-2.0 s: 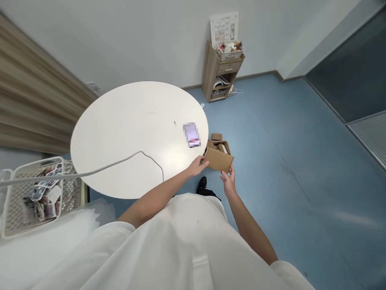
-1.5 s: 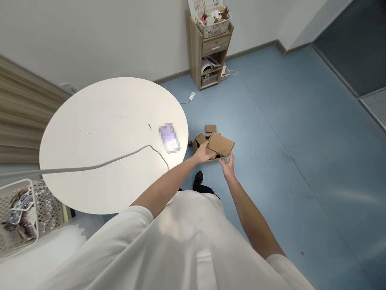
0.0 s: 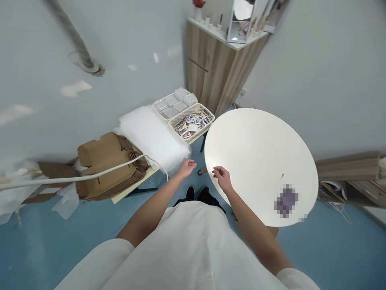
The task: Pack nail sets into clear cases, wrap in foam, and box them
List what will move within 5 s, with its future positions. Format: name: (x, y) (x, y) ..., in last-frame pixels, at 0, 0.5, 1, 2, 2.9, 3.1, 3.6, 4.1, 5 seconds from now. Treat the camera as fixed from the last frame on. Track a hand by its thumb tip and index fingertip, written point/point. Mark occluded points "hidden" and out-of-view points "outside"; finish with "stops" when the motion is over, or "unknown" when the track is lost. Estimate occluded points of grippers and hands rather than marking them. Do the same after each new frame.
pink press-on nail set card: hidden hidden (191, 126) (190, 131) (199, 128) (207, 133) (230, 148) (246, 167) (226, 151)
left hand: (196, 164)/(195, 163) (185, 156)/(183, 155) (188, 138)/(186, 136) (193, 138)/(191, 134) (197, 128)/(198, 132) (206, 133)/(204, 137) (226, 147)/(223, 150) (243, 163)/(241, 164) (222, 150)/(224, 147)
right hand: (215, 170)/(213, 169) (205, 149)/(204, 149) (195, 136)/(194, 135) (193, 134)/(194, 130) (202, 133)/(200, 133) (207, 142)/(205, 141) (232, 155)/(236, 147) (242, 176)/(250, 166) (230, 156)/(232, 155)

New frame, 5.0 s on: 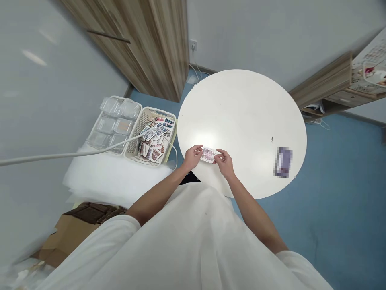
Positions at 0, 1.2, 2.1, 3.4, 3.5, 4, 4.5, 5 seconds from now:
pink press-on nail set card: (208, 155) (191, 150) (191, 141) stops
left hand: (204, 153)/(204, 147) (189, 156)/(189, 144) (187, 157)/(187, 148) (191, 165)/(192, 159) (192, 168)/(191, 161) (190, 189)/(186, 178) (161, 194)/(159, 183) (143, 179)/(141, 171)
right hand: (215, 157)/(216, 151) (195, 156)/(198, 146) (190, 161)/(193, 151) (203, 166)/(202, 153) (205, 169)/(203, 156) (199, 183)/(191, 178) (167, 186)/(161, 181) (152, 170)/(152, 167)

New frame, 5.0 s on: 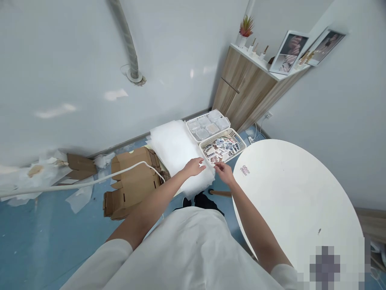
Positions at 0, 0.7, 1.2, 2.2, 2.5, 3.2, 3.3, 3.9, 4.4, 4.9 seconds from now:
clear hinged plastic case: (213, 129) (213, 129) (211, 130) (220, 161) (234, 187) (287, 228) (289, 231) (295, 235) (290, 232) (289, 230)
left hand: (205, 167)/(205, 161) (212, 134)/(208, 133) (211, 132)/(208, 133) (215, 162)/(213, 157) (234, 180)/(233, 174) (287, 219)/(280, 209) (288, 220)/(281, 212) (286, 234)/(280, 219) (283, 240)/(286, 218) (281, 239)/(286, 220)
right hand: (216, 167)/(213, 164) (215, 135)/(216, 132) (213, 135)/(214, 131) (226, 168)/(232, 163) (245, 186)/(245, 182) (298, 239)/(291, 233) (299, 241)/(294, 237) (304, 245)/(300, 242) (300, 243)/(297, 238) (289, 243)/(296, 230)

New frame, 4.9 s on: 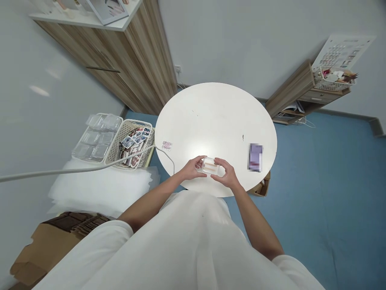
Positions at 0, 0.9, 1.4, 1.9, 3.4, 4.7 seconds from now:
clear hinged plastic case: (209, 166) (211, 164) (210, 167) (209, 166) (213, 158) (213, 158)
left hand: (207, 177)/(208, 159) (205, 173)/(205, 167) (204, 173)/(203, 165) (203, 176)/(203, 167) (198, 170)/(200, 165) (167, 152)/(167, 142)
right hand: (213, 175)/(214, 161) (224, 160)/(217, 161) (216, 172)/(215, 167) (214, 174)/(217, 169) (221, 168)/(222, 164) (171, 153)/(174, 144)

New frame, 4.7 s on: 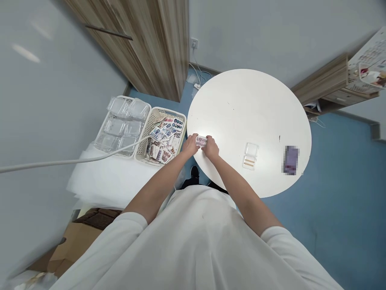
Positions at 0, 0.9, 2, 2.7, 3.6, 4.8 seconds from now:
pink press-on nail set card: (201, 142) (239, 157) (251, 162) (251, 164) (254, 179) (253, 177)
clear hinged plastic case: (250, 159) (250, 159) (248, 158) (247, 161) (251, 173) (249, 174)
left hand: (199, 147)/(198, 136) (230, 162)/(233, 149) (242, 166)/(239, 157) (243, 166)/(239, 164) (246, 174)/(242, 172) (245, 172)/(241, 170)
right hand: (203, 148)/(206, 138) (239, 164)/(242, 151) (249, 170)/(252, 157) (250, 169)/(250, 161) (261, 170)/(256, 166) (260, 176)/(257, 170)

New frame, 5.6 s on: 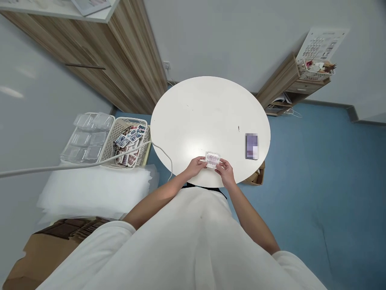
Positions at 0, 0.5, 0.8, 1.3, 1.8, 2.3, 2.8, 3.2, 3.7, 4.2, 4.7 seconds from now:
pink press-on nail set card: (212, 161) (218, 159) (218, 155) (208, 156) (171, 150) (160, 140) (161, 139) stops
clear hinged plastic case: (212, 160) (218, 158) (218, 155) (208, 156) (171, 150) (160, 140) (161, 139) stops
left hand: (208, 163)/(207, 160) (214, 163)/(211, 159) (214, 161)/(209, 154) (202, 162)/(199, 155) (171, 157)/(166, 150) (161, 147)/(158, 141) (160, 148)/(158, 141) (160, 147)/(158, 141) (161, 147)/(158, 141) (161, 154)/(156, 148) (145, 175)/(143, 171)
right hand: (218, 164)/(220, 160) (222, 161)/(224, 158) (223, 160)/(225, 154) (213, 158)/(215, 154) (176, 154)/(178, 147) (163, 145)/(165, 140) (163, 149)/(169, 140) (164, 149)/(170, 139) (164, 149)/(170, 139) (167, 154)/(174, 141) (166, 160)/(166, 150)

